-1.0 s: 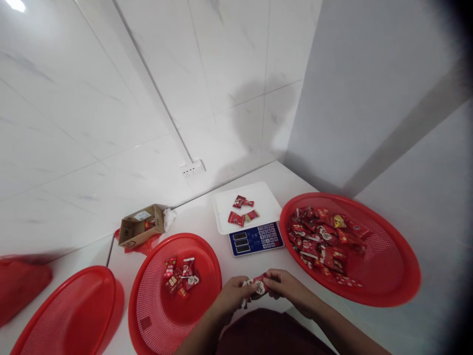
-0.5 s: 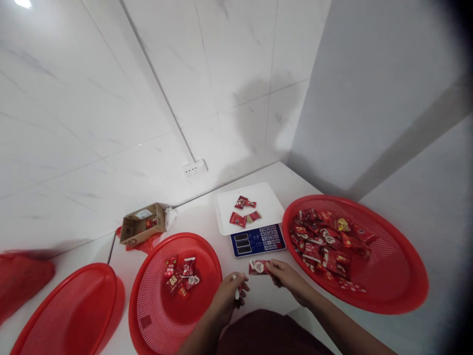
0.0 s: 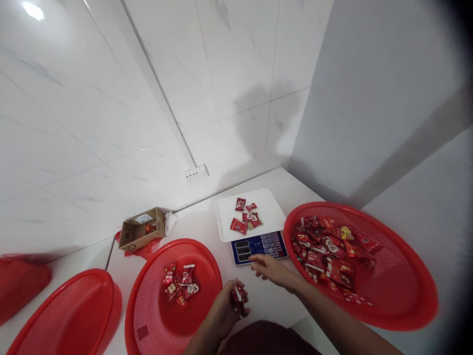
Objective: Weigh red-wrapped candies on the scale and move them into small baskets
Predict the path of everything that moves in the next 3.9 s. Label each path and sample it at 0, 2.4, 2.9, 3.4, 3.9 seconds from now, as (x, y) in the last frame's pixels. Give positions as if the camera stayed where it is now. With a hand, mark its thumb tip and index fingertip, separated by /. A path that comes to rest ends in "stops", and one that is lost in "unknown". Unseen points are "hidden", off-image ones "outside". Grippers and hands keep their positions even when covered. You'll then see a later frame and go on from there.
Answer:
small bunch of red candies: (238, 299) (247, 285) (252, 283) (249, 286) (248, 286)
left hand: (238, 279)/(242, 285) (244, 282)/(243, 283) (248, 278)/(246, 281) (245, 281)/(243, 284) (245, 282)/(244, 285)
right hand: (250, 262)/(247, 259) (347, 247)/(343, 241) (352, 245)/(352, 246) (347, 237)/(339, 235) (327, 249)/(324, 245)

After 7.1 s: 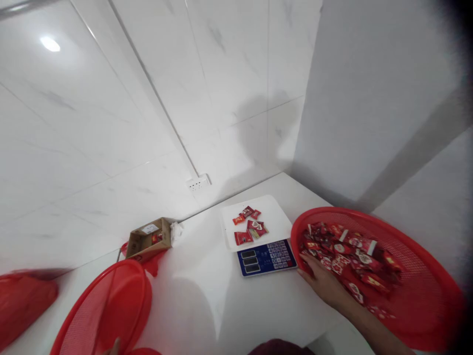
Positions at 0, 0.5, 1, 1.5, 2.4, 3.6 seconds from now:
red plastic basket: hidden hidden (181, 288) (183, 270) stops

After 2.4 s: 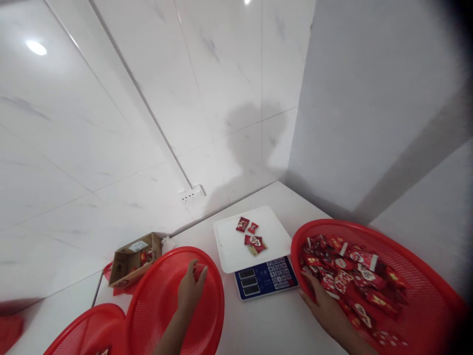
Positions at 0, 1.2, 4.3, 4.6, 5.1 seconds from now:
left hand: (203, 268)/(198, 261) (261, 244)/(260, 237) (239, 299)/(233, 288) (240, 304)/(234, 293) (247, 309)/(242, 298)
right hand: (302, 289)/(302, 272) (302, 288)/(301, 273) (325, 291)/(320, 265) (333, 289)/(320, 270) (356, 281)/(352, 268)

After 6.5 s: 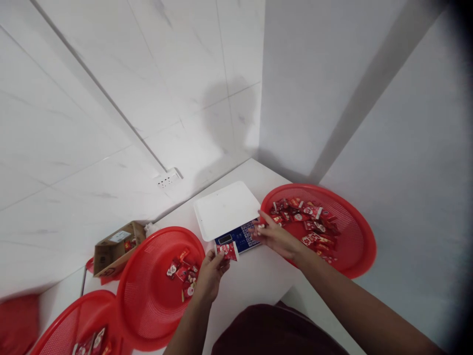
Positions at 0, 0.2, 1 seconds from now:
red candy with white edges: (227, 251) (221, 229) (218, 219)
red candy with white emblem: (257, 229) (242, 209) (242, 198)
left hand: (225, 249)/(222, 250) (217, 229)/(217, 230) (230, 270)/(230, 266)
right hand: (258, 228)/(259, 210) (258, 216)/(262, 203) (293, 244)/(297, 247)

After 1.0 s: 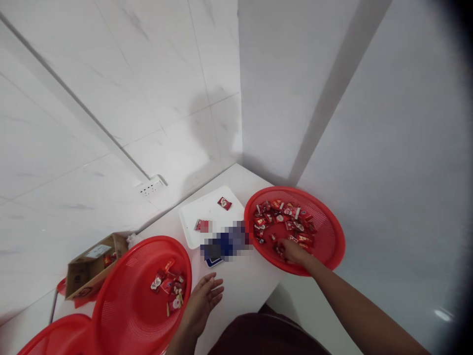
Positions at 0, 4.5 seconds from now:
left hand: (214, 277)/(214, 274) (381, 348)/(365, 331)

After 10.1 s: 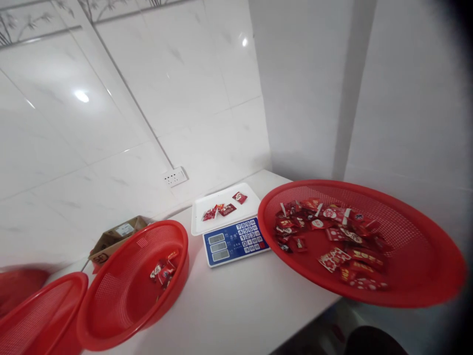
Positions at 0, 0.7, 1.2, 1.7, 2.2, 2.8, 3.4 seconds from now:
dark power bank with cable: hidden (234, 298) (233, 288) (235, 287) (233, 286) (255, 292) (254, 293)

